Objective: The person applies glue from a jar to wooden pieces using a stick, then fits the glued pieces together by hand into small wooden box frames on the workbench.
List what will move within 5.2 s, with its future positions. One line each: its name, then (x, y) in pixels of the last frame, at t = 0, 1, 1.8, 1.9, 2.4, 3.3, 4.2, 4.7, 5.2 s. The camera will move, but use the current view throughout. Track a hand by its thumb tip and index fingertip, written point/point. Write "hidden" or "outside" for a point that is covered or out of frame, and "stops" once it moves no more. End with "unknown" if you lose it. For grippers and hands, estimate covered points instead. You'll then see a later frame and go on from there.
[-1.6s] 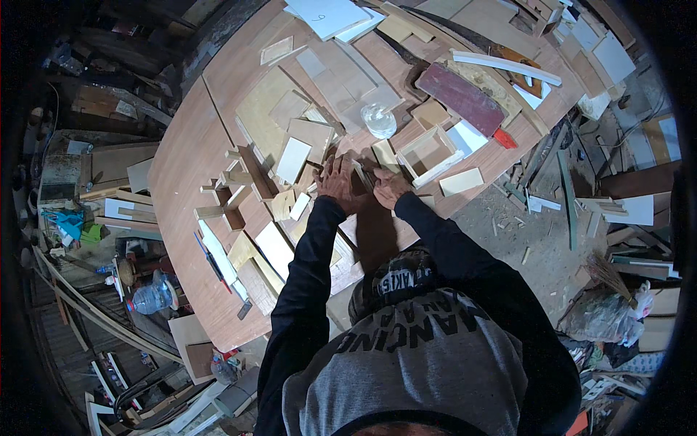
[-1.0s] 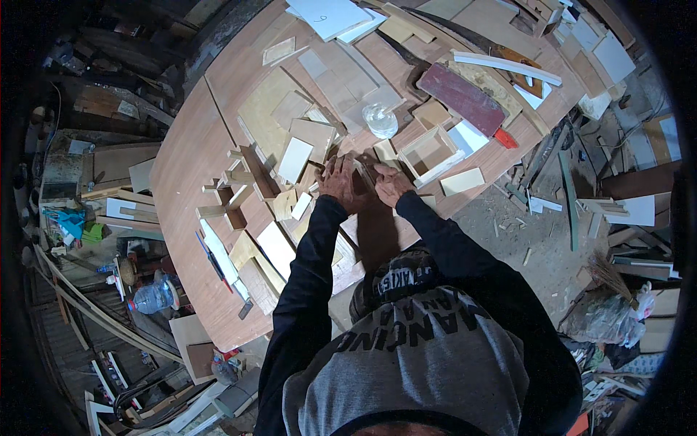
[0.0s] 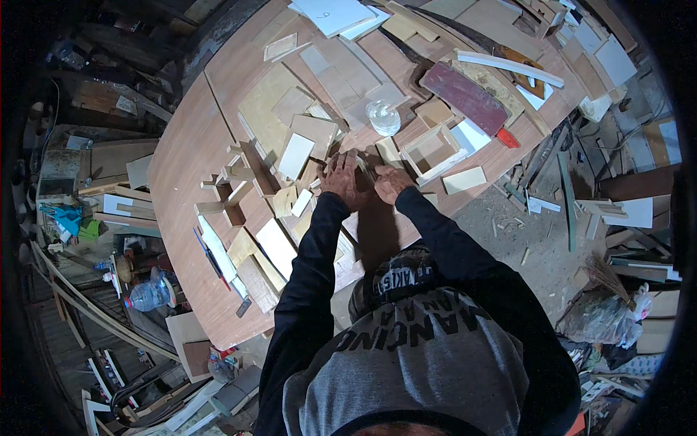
left hand: (372, 194)/(350, 151) (373, 193)/(344, 145) (353, 225)/(324, 209) (353, 225)/(323, 210) (356, 223)/(323, 211) (340, 173)/(348, 144) (340, 167)/(354, 158) (340, 168)/(349, 140) (352, 160)/(348, 154)
right hand: (377, 184)/(379, 179) (389, 196)/(391, 178) (396, 198)/(399, 169) (397, 195)/(398, 166) (395, 195)/(396, 167) (382, 197)/(385, 174) (395, 205)/(393, 199) (396, 201)/(391, 196) (377, 185)/(380, 178)

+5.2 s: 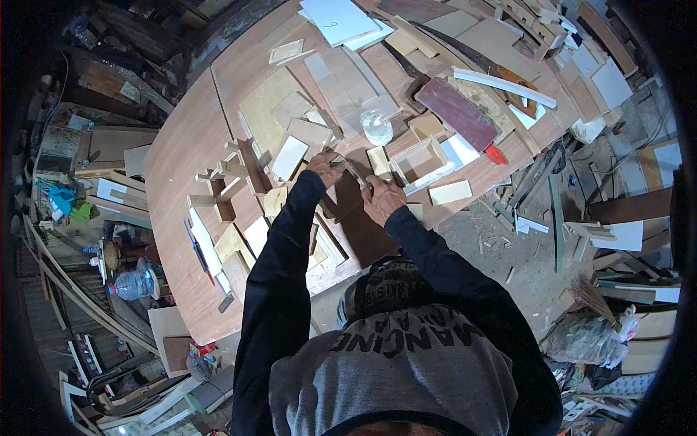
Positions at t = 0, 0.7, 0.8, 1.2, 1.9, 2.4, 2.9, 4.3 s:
left hand: (343, 166)/(340, 160) (348, 165)/(338, 161) (348, 164)/(339, 160) (346, 161)/(337, 154) (325, 166)/(321, 174) (320, 177)/(320, 181) (318, 171)/(320, 182) (311, 170)/(325, 172)
right hand: (366, 192)/(369, 185) (360, 186)/(365, 188) (361, 185)/(365, 187) (370, 195)/(376, 194) (372, 203)/(375, 183) (372, 199)/(372, 187) (369, 192)/(380, 167) (377, 173)/(378, 160)

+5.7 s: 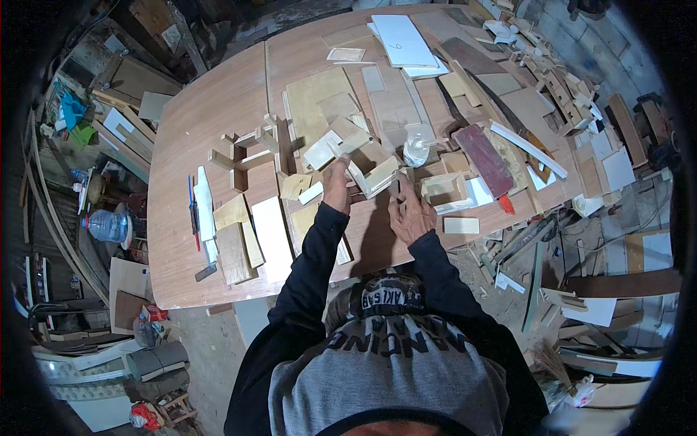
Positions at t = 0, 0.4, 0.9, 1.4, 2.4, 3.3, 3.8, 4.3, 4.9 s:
small open plywood box frame: (368, 166) (370, 166) (363, 169) (371, 183) (374, 179) (386, 194) stops
left hand: (345, 158)/(354, 161) (342, 158)/(342, 160) (339, 166)/(341, 156) (342, 181)/(350, 161) (364, 206)/(343, 158) stops
right hand: (396, 202)/(400, 176) (377, 216)/(376, 190) (408, 201)/(410, 182) (404, 181)/(391, 166) (375, 170)/(383, 176) (412, 199)/(397, 177) (402, 208)/(390, 186) (411, 208)/(399, 176) (415, 210)/(409, 177)

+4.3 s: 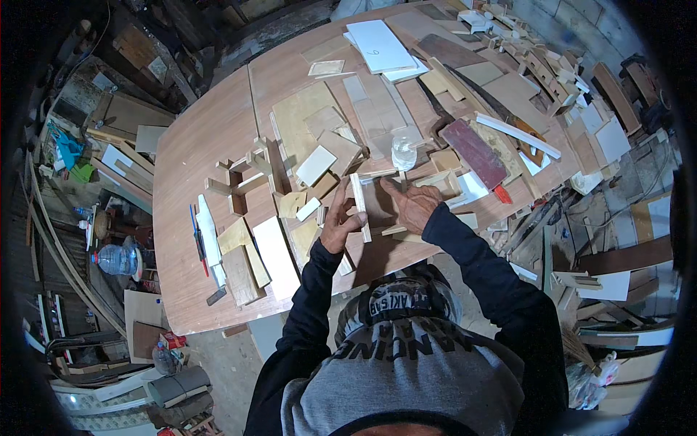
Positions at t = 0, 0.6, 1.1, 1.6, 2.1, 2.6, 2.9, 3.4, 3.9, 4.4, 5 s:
small open plywood box frame: (380, 205) (379, 204) (382, 206) (379, 206) (384, 209) (388, 211) (384, 212) (382, 213) (375, 218) (368, 221) (365, 222)
left hand: (363, 217)/(345, 178) (360, 216)/(343, 178) (363, 219)/(346, 180) (358, 221)/(343, 183) (366, 237)/(348, 180) (371, 241)/(354, 178) (362, 240)/(354, 183) (362, 241)/(353, 184) (349, 239)/(352, 193) (343, 225)/(348, 197) (345, 220)/(349, 188)
right hand: (405, 212)/(389, 182) (410, 214)/(399, 182) (403, 208)/(395, 184) (415, 198)/(410, 179) (406, 206)/(414, 173) (411, 209)/(417, 176) (409, 209)/(416, 174) (404, 204)/(414, 173) (396, 213)/(405, 184) (388, 221)/(394, 195) (384, 234)/(395, 213)

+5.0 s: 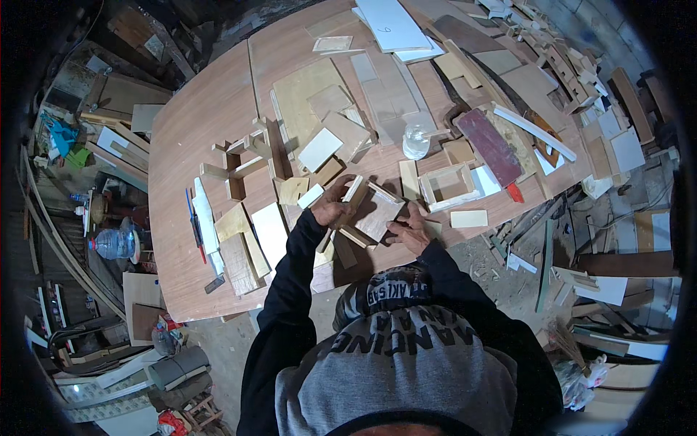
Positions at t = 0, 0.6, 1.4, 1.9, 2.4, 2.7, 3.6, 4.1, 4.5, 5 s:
left hand: (350, 211)/(355, 176) (360, 190)/(367, 173) (364, 186)/(369, 168) (369, 182)/(380, 165) (367, 181)/(382, 171) (368, 181)/(382, 169) (365, 180)/(374, 151) stops
right hand: (389, 225)/(402, 203) (396, 216)/(390, 214) (385, 221)/(394, 209) (382, 211)/(379, 205) (383, 211)/(385, 202) (398, 204)/(395, 192) (385, 211)/(391, 204) stops

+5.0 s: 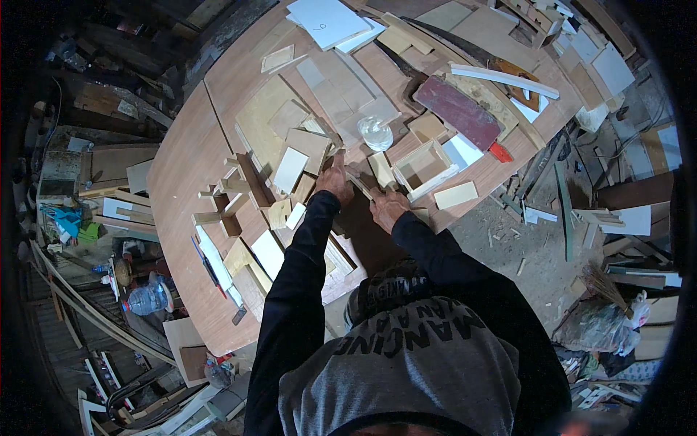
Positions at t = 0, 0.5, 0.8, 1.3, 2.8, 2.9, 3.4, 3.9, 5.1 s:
small open plywood box frame: (353, 203) (354, 204) (353, 203) (353, 204) (353, 202) (353, 202) (350, 200) (352, 193) (345, 187)
left hand: (344, 184)/(338, 151) (345, 183)/(340, 150) (343, 184)/(341, 151) (346, 183)/(343, 149) (347, 184)/(351, 156) (350, 183)/(349, 151) (341, 199)/(330, 172) (337, 197)/(331, 179) (354, 205)/(355, 201)
right hand: (376, 207)/(376, 195) (376, 207)/(377, 192) (373, 207)/(376, 196) (374, 207)/(377, 193) (379, 205)/(383, 193) (384, 206)/(390, 195) (369, 215)/(378, 206) (364, 212)/(379, 190) (349, 166)/(330, 140)

